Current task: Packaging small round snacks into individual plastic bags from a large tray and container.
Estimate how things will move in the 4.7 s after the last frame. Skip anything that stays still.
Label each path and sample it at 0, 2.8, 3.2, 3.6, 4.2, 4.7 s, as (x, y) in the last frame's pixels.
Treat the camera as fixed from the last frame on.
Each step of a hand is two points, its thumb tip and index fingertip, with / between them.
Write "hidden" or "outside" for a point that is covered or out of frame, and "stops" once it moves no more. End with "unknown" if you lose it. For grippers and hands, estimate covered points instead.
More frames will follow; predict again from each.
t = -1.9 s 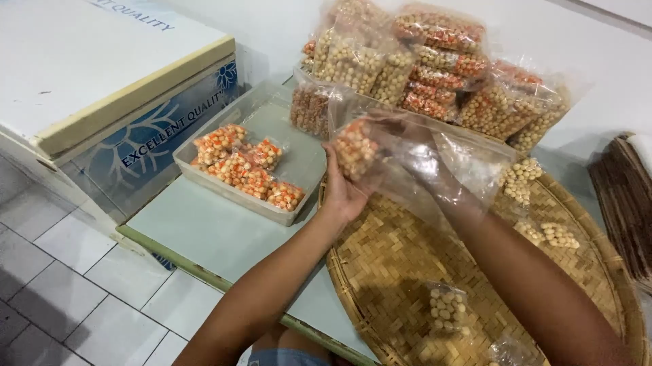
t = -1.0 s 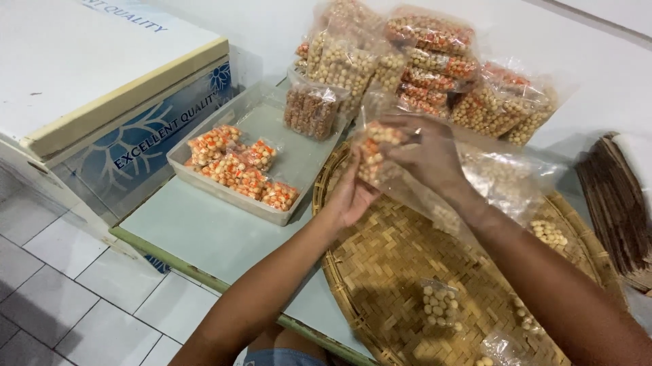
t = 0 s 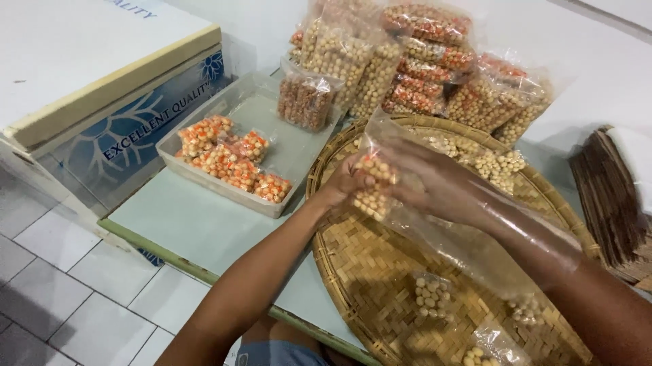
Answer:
large clear plastic bag: (458, 208) (324, 211) (214, 186) (242, 135) (267, 141) (281, 196)
left hand: (376, 182)/(381, 151) (262, 144)/(297, 133) (226, 141)/(263, 127) (181, 121)/(222, 103) (195, 120)/(237, 90) (245, 143)/(267, 116)

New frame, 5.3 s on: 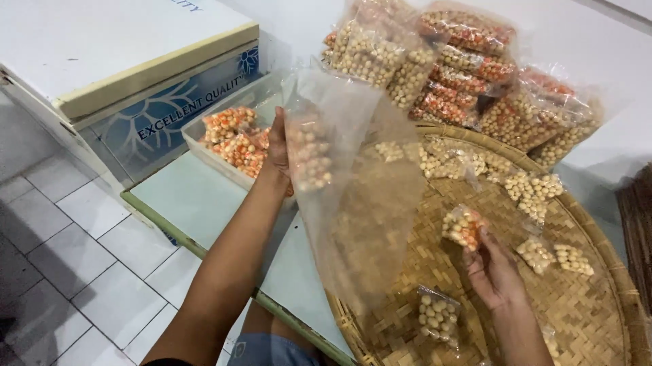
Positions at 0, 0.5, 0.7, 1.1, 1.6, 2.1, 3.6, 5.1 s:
large clear plastic bag: (348, 183) (399, 178) (400, 183) (424, 200) (436, 200) (438, 175) (468, 223) (309, 64)
small orange and cream snack packet: (463, 227) (599, 246) (525, 250) (476, 223) (459, 185) (580, 229) (388, 165) hidden
left hand: (278, 110)/(319, 113) (304, 127)/(338, 116) (310, 129)/(344, 123) (352, 152)/(375, 133) (362, 144)/(388, 130) (354, 138)/(377, 124) (384, 194)/(396, 144) (219, 87)/(242, 68)
right hand: (480, 232)/(471, 226) (604, 261)/(596, 216) (519, 276)/(552, 227) (493, 230)/(492, 208) (480, 195)/(474, 176) (579, 252)/(618, 219) (405, 195)/(402, 162) (460, 78)/(456, 78)

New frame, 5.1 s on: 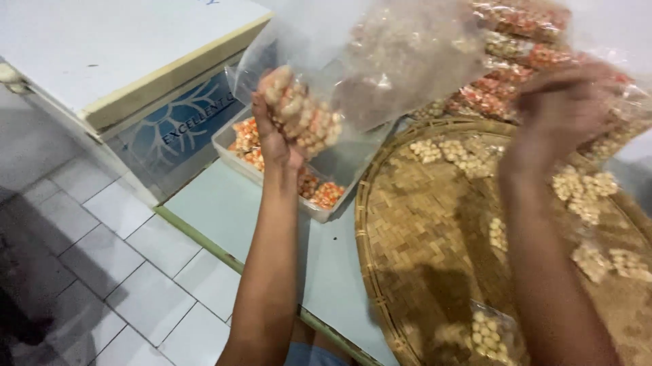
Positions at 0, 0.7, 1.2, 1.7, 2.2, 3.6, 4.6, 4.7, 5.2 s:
large clear plastic bag: (351, 66) (366, 68) (353, 71) (417, 116) (474, 185) (549, 274) (559, 308) (558, 302) (567, 312)
small orange and cream snack packet: hidden hidden hidden (487, 234) outside (478, 210) (463, 217) (459, 213) (462, 217)
left hand: (256, 98)/(276, 72) (259, 96)/(299, 77) (264, 104)/(299, 83) (326, 104)/(364, 101) (382, 149)/(406, 137) (459, 217)/(468, 172) (454, 242)/(471, 202) (456, 243)/(475, 206) (463, 253)/(478, 218)
right hand: (538, 81)/(532, 81) (316, 126)/(326, 112) (384, 128)/(395, 119) (492, 241)/(490, 239) outside (489, 220)/(515, 196) (502, 252)/(491, 228) (500, 250)/(492, 225) (503, 278)/(482, 256)

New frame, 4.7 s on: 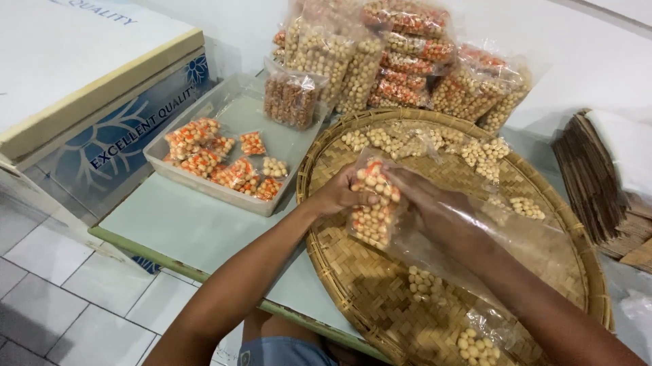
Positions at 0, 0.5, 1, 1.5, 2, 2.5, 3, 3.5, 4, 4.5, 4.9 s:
large clear plastic bag: (458, 236) (462, 240) (433, 132) (478, 145) (443, 176) (442, 169) (455, 170) (474, 159) (422, 116) (265, 66) (222, 56)
small orange and cream snack packet: (378, 182) (378, 183) (346, 134) hidden hidden hidden hidden hidden hidden hidden hidden
left hand: (378, 206)/(388, 173) (383, 212)/(391, 182) (356, 144)/(359, 137) (412, 193)/(411, 152) (403, 223)/(413, 198) (409, 197)/(413, 187) (401, 160)/(398, 152) (433, 199)/(424, 191) (358, 126)/(351, 120) (183, 80)/(213, 70) (166, 82)/(194, 75)
right hand: (415, 206)/(404, 186) (417, 226)/(397, 211) (596, 196)/(606, 190) (460, 205)/(475, 176) (424, 220)/(439, 214) (440, 210)/(443, 202) (480, 194)/(481, 191) (499, 192)/(491, 188) (512, 126)/(506, 126) (352, 135)/(352, 115) (266, 187)/(269, 156)

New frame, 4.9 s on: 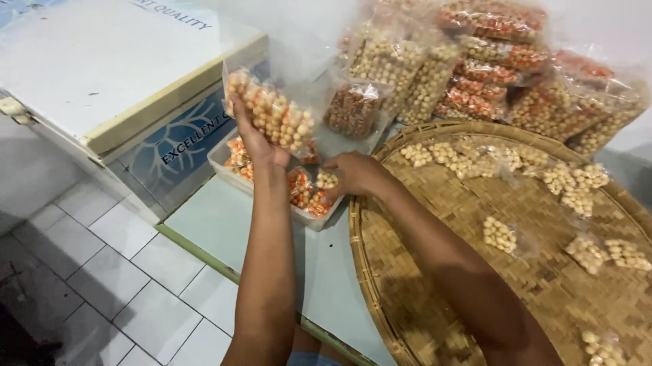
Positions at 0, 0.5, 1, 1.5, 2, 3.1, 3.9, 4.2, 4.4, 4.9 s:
large clear plastic bag: (290, 66) (299, 71) (403, 96) (466, 131) (461, 133) (473, 138) (482, 139) (485, 148) (485, 147) (487, 156)
small orange and cream snack packet: (326, 180) (330, 165) (468, 226) (552, 231) (569, 231) (555, 232) (564, 238) (572, 236) (575, 234) (563, 239)
left hand: (234, 93)/(261, 83) (247, 89)/(276, 81) (361, 115)/(387, 116) (406, 143)/(420, 149) (403, 145)/(420, 151) (409, 145)/(427, 152) (412, 145)/(430, 151) (413, 148)/(429, 154) stops
right hand: (320, 203)/(325, 168) (329, 167)/(332, 159) (479, 226)/(486, 203) (564, 234)/(575, 217) (584, 241)/outside (560, 245)/(595, 219) (559, 254)/(620, 218) (566, 252)/(643, 215) (564, 251)/(630, 217) (553, 251)/outside

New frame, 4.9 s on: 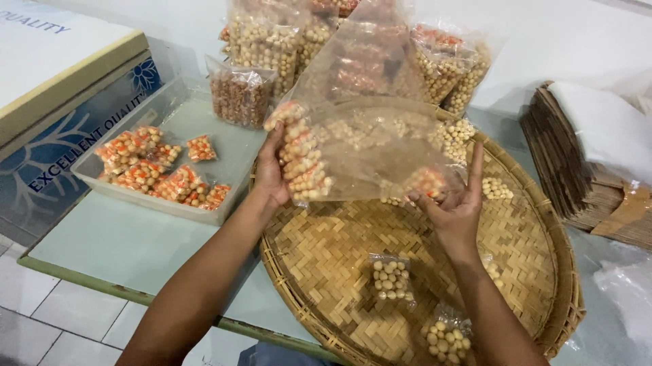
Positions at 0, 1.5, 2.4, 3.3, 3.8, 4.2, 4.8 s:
large clear plastic bag: (351, 122) (359, 125) (366, 148) (364, 142) (362, 141) (364, 142) (358, 147)
small orange and cream snack packet: (428, 184) (416, 190) (524, 129) (490, 143) (483, 155) (508, 126) (435, 161)
left hand: (285, 124)/(308, 126) (291, 123)/(312, 126) (290, 134)/(297, 123) (289, 133)/(290, 120) stops
right hand: (416, 195)/(480, 144) (408, 196)/(421, 173) (528, 146)/(539, 138) (489, 157)/(503, 139) (480, 168)/(494, 156) (498, 142)/(527, 149) (446, 177)/(459, 153)

